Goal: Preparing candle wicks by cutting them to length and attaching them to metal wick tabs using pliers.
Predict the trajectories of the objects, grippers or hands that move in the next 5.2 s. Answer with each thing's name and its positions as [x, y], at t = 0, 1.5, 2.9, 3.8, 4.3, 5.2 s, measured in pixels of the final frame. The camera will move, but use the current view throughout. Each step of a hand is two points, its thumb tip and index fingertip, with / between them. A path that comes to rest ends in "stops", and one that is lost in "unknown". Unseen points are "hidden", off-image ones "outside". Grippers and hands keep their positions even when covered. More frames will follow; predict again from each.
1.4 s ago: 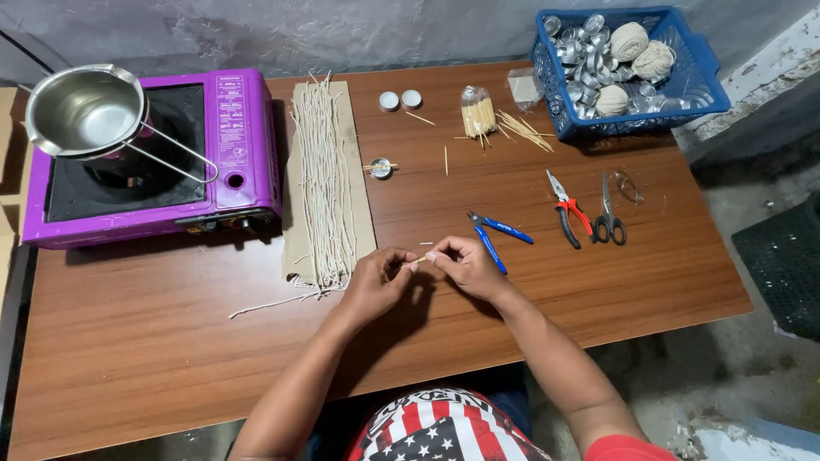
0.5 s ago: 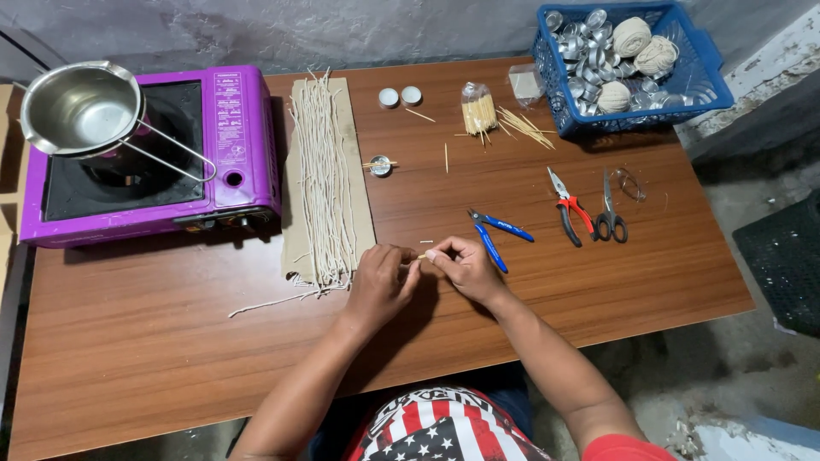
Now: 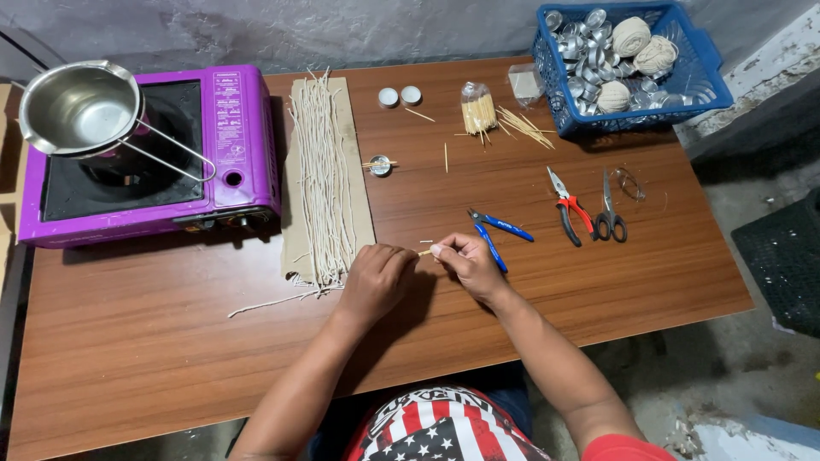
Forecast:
red and black needle-nose pliers: [568, 202] [568, 202] [597, 156] [477, 247] [451, 265] [450, 270]
bound pair of toothpicks: [425, 252] [422, 259] [417, 252] [412, 246] [411, 258] [413, 267]
right hand: [435, 254]/[433, 259] [435, 257]/[434, 256] [584, 171]/[592, 163] [474, 271]/[487, 268] [455, 287]/[463, 278] [454, 285]/[460, 281]

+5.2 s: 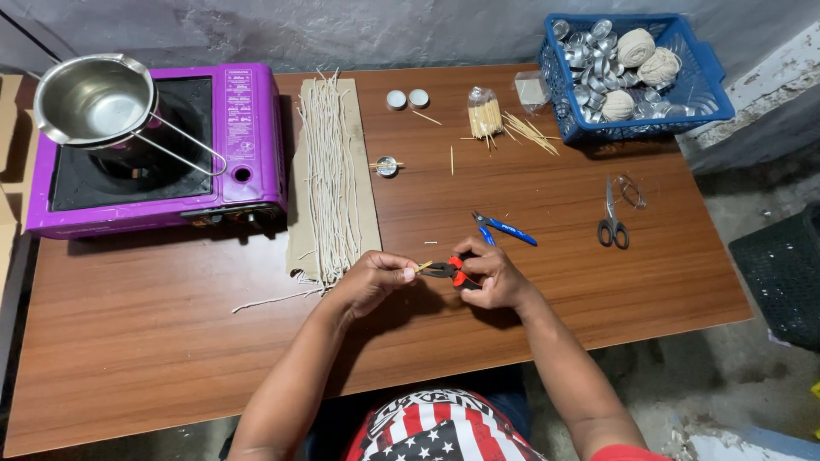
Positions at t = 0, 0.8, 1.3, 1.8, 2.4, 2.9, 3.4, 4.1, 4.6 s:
bound pair of toothpicks: [418, 268] [418, 264] [422, 263] [421, 266] [415, 243] stops
left hand: [415, 275]/[419, 269] [416, 272]/[418, 264] [423, 276]/[424, 268] [416, 275]/[418, 267] [420, 255]/[418, 247] [419, 253]/[416, 243] [412, 255]/[412, 246] stops

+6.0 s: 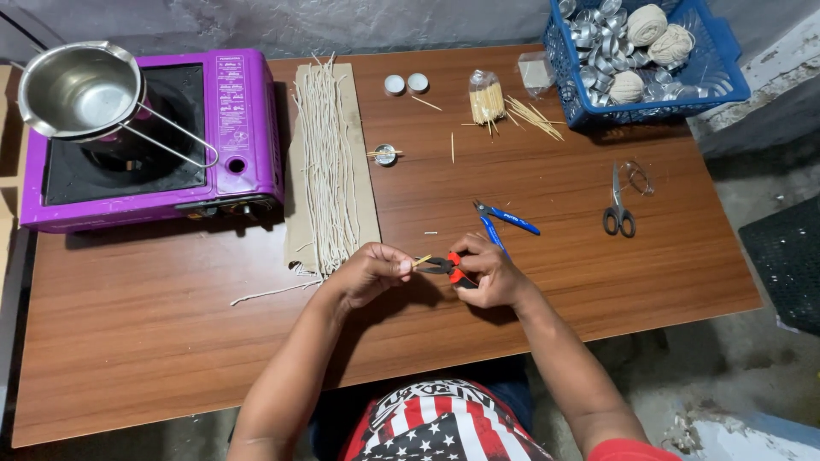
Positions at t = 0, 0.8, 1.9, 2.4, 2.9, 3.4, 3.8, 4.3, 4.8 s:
left hand: [410, 266]/[413, 264] [410, 271]/[414, 266] [421, 255]/[426, 251] [418, 257]/[422, 256] [417, 255]/[423, 254] [418, 265]/[424, 267] stops

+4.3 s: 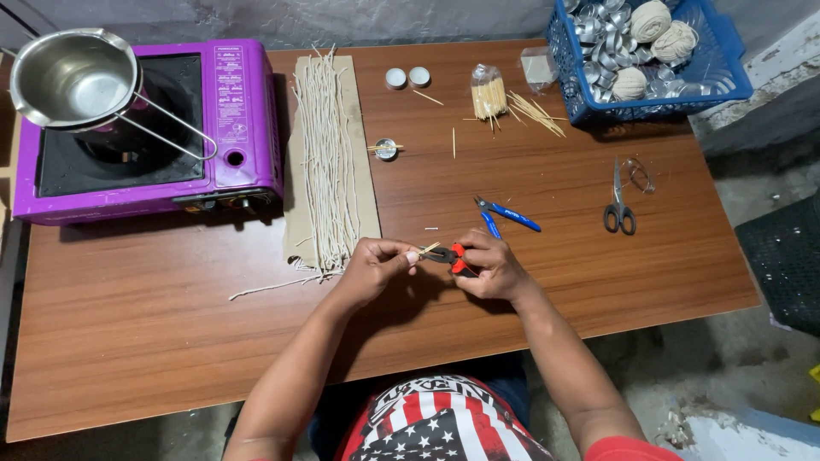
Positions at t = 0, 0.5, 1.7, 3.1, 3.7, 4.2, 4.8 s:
bound pair of toothpicks: [424, 251] [425, 252] [423, 242] [425, 270] stops
left hand: [418, 257]/[424, 258] [418, 258]/[422, 258] [415, 248]/[420, 245] [419, 271]/[424, 269] stops
right hand: [453, 271]/[466, 271] [456, 275]/[466, 274] [449, 277]/[466, 277] [452, 290]/[469, 284] [454, 282]/[468, 282] stops

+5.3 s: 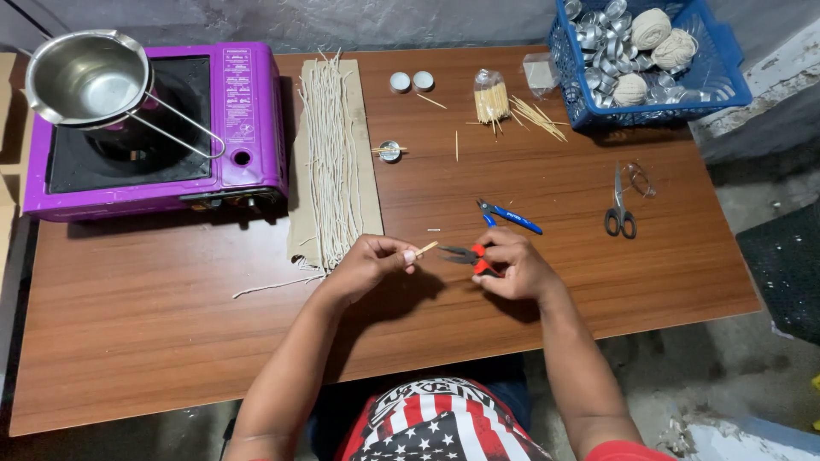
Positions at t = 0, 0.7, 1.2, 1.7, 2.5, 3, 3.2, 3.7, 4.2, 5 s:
red and black needle-nose pliers: [477, 259] [571, 195] stops
bound pair of toothpicks: [422, 251] [419, 242] [426, 243] [425, 245] [422, 248] [454, 220] [451, 224] [455, 219] [457, 217] [440, 239]
left hand: [417, 258]/[421, 254] [411, 247]/[412, 240] [416, 250]/[417, 240] [411, 247]/[416, 238] [406, 253]/[410, 233] [345, 255]/[351, 247] [341, 254]/[344, 243] [416, 231]/[416, 229] [422, 233]/[421, 231] [422, 238]/[402, 227]
right hand: [475, 277]/[489, 271] [558, 207]/[573, 210] [486, 224]/[482, 219] [437, 244]/[433, 240] [430, 250]/[426, 243] [461, 226]/[459, 217] [455, 230]/[455, 221] [459, 225]/[459, 216] [460, 224]/[461, 214] [442, 245]/[441, 233]

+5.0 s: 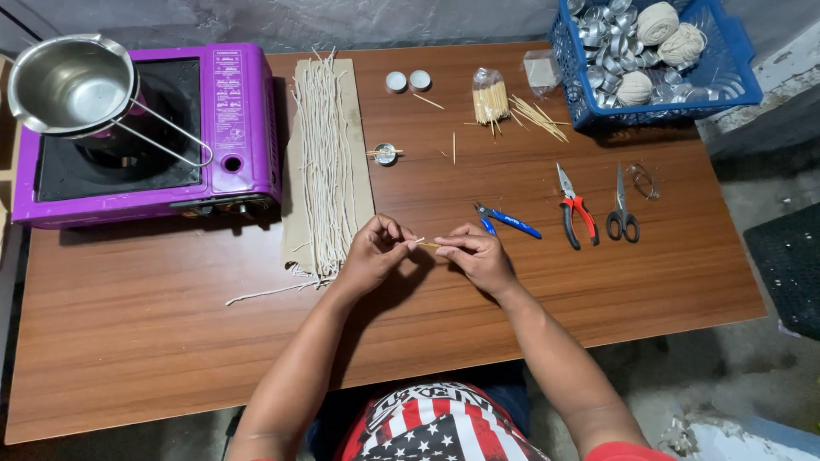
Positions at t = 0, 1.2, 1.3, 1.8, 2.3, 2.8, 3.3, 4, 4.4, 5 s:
short white wick piece: [419, 241] [419, 246] [420, 248] [423, 256] [419, 253] [418, 250] [419, 255] [422, 256] [423, 258] [417, 253]
left hand: [417, 245]/[397, 234] [419, 251]/[391, 243] [419, 252]/[393, 247] [421, 261]/[396, 256] [417, 262]/[418, 239] [414, 254]/[412, 249] [416, 258]/[414, 254] [419, 262]/[417, 257] [421, 263]/[418, 258] [415, 257]/[410, 253]
right hand: [438, 252]/[437, 240] [438, 255]/[436, 245] [436, 256]/[435, 247] [435, 265]/[433, 256] [437, 258]/[435, 250] [438, 249]/[436, 246] [438, 250]/[436, 250] [437, 253]/[434, 253] [435, 254]/[432, 255] [436, 253]/[435, 243]

